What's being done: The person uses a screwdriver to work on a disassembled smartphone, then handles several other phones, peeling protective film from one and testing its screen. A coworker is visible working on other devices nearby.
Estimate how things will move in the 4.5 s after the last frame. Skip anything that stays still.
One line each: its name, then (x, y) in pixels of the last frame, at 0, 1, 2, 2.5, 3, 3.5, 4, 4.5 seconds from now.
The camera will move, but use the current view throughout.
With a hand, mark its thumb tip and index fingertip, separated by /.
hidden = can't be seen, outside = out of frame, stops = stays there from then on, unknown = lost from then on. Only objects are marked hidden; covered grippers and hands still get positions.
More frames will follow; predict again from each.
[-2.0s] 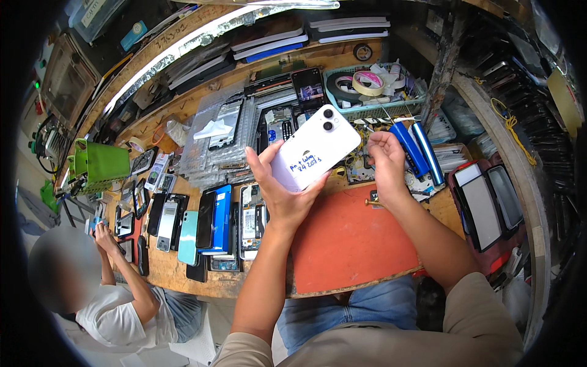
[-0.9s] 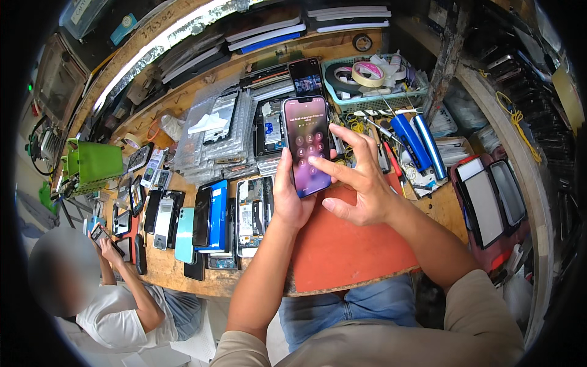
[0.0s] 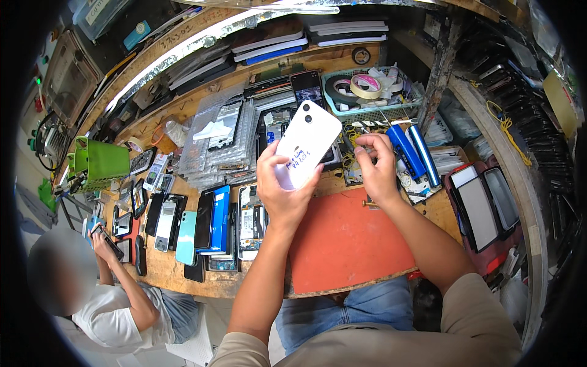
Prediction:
lavender iPhone with handwriting on its back: (305, 147) (321, 158) (308, 148) (300, 152) (313, 158) (303, 154) (306, 157) (316, 161)
left hand: (320, 168)/(283, 151) (291, 157)/(325, 150) (319, 171)/(292, 154) (276, 153)/(306, 143) (285, 157)/(321, 149) (274, 155)/(310, 141) (278, 160)/(314, 148) (288, 162)/(314, 148)
right hand: (357, 149)/(358, 143) (330, 191)/(326, 152) (345, 167)/(346, 164) (330, 185)/(332, 146) (331, 192)/(330, 148) (320, 201)/(328, 145) (329, 198)/(330, 154) (324, 208)/(318, 174)

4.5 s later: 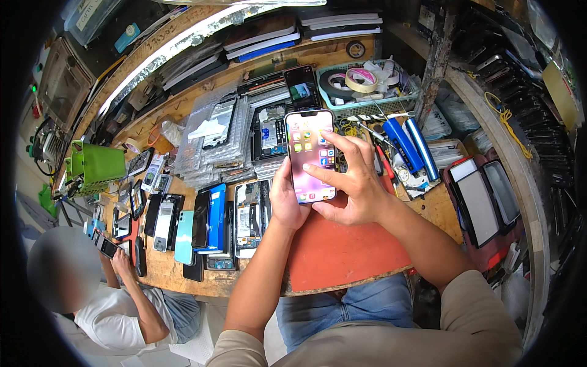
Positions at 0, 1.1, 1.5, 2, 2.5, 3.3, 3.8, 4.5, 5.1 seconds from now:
lavender iPhone with handwriting on its back: (311, 157) (302, 153) (301, 153) (324, 161) stops
left hand: (283, 159)/(309, 143) (274, 157)/(304, 139) (268, 157)/(298, 139) (289, 160)/(326, 150) (287, 160)/(325, 149) (279, 159)/(321, 148) (282, 160)/(319, 151) (278, 161)/(319, 154) (277, 160)/(320, 152)
right hand: (320, 204)/(312, 170) (322, 208)/(315, 178) (323, 203)/(314, 166) (330, 188)/(325, 143) (330, 189)/(324, 144) (332, 184)/(325, 148) (332, 178)/(327, 143) (329, 171)/(327, 137) (330, 174)/(326, 143)

